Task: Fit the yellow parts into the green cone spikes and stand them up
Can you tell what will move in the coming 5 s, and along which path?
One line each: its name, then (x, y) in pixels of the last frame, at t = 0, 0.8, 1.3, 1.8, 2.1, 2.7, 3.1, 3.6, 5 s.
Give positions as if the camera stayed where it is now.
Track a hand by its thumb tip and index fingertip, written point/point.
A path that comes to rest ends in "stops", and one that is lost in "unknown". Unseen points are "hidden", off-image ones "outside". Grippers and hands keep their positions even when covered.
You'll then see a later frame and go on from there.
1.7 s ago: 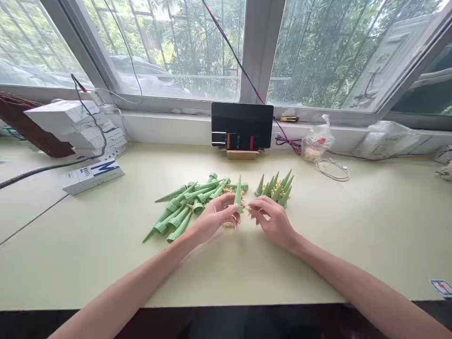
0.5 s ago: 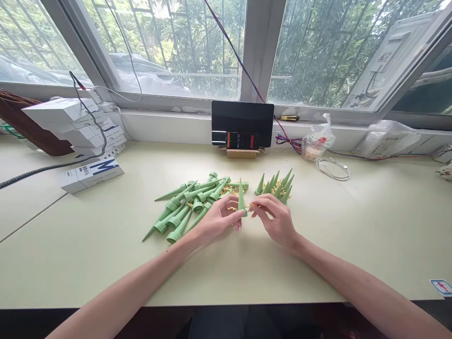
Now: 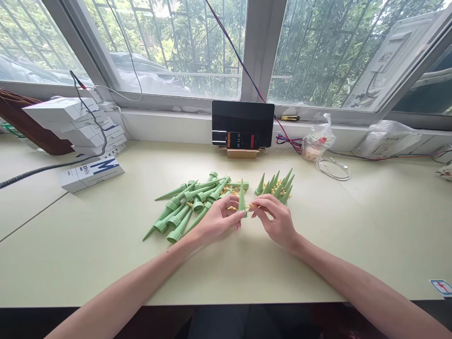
left hand: (248, 212)/(247, 206) (247, 213)/(246, 207) (249, 214)/(247, 206) (248, 214)/(247, 205) (246, 216)/(246, 208) (243, 213)/(245, 214) (243, 215)/(244, 219) (244, 215)/(246, 214) (245, 208)/(245, 204)

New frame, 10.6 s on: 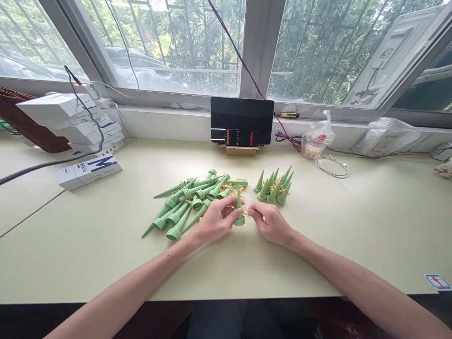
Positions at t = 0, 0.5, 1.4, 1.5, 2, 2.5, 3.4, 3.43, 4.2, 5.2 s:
right hand: (251, 210)/(253, 220) (249, 208)/(248, 211) (247, 214)/(252, 224) (247, 213)/(252, 224) (246, 210)/(253, 224) (248, 213)/(244, 211) (247, 216)/(251, 223) (247, 215)/(252, 224) (245, 211)/(253, 224) (248, 216)/(248, 221)

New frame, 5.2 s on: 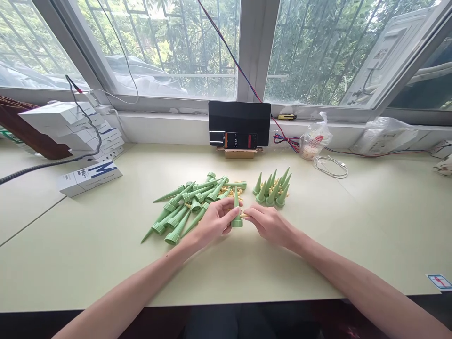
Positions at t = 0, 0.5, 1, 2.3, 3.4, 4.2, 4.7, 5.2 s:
right hand: (247, 218)/(248, 223) (244, 215)/(252, 228) (246, 215)/(243, 216) (245, 217)/(251, 225) (246, 208)/(256, 223) (246, 215)/(248, 223) stops

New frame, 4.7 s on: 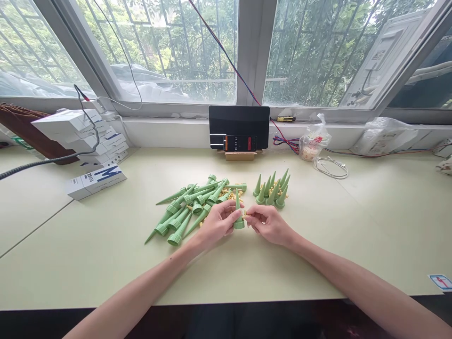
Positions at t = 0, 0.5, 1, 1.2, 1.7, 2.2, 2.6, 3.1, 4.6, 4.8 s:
green cone spike: (239, 213) (238, 212) (237, 225) (239, 226) (240, 223) stops
yellow T-shaped valve fitting: (246, 216) (245, 216) (244, 226) (245, 227) (248, 225) stops
left hand: (244, 210)/(243, 214) (243, 208)/(245, 211) (230, 197)/(230, 196) (230, 198)/(231, 198) (229, 197)/(230, 197) (232, 203)/(235, 202) (243, 220)/(249, 217) (249, 246)/(261, 250) (254, 250)/(255, 256) (255, 248)/(254, 254)
right hand: (245, 218)/(248, 224) (245, 218)/(248, 225) (245, 226)/(251, 234) (246, 227)/(255, 235) (250, 224)/(256, 230) (252, 216)/(256, 223) (250, 212)/(254, 221) (251, 211)/(250, 216) (238, 209)/(239, 212) (237, 207)/(239, 212)

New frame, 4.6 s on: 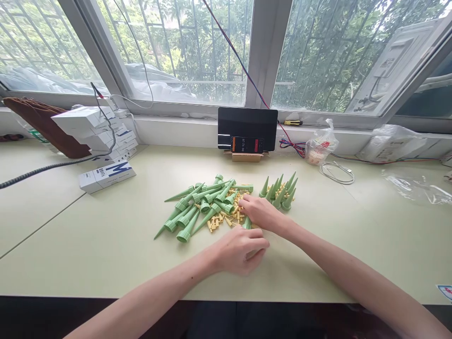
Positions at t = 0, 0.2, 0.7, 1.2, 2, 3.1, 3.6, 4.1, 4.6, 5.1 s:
green cone spike: (248, 223) (248, 223) (248, 223) (248, 223) (248, 223) (251, 226) (252, 227) (250, 217) (247, 210) (248, 211)
yellow T-shaped valve fitting: (255, 226) (255, 226) (255, 226) (255, 226) (255, 226) (259, 231) (259, 233) (257, 221) (254, 214) (254, 215)
small yellow valve pin: (241, 202) (241, 201) (260, 213) (256, 216) (263, 206) (262, 208) (261, 209) (262, 208) (262, 212) (259, 214)
left hand: (261, 250)/(261, 255) (261, 248)/(260, 254) (253, 221)/(255, 219) (252, 218)/(252, 223) (250, 219)/(249, 222) (255, 227)/(253, 230) (253, 228)/(252, 234) (250, 219)/(254, 217) (248, 213)/(252, 209) (249, 213)/(254, 210)
right hand: (243, 209)/(244, 212) (243, 207)/(245, 212) (264, 211)/(262, 217) (259, 217)/(256, 221) (266, 209)/(262, 208) (265, 210)/(262, 212) (264, 210)/(261, 213) (265, 210)/(261, 213) (264, 214)/(262, 218) (261, 217)/(258, 215)

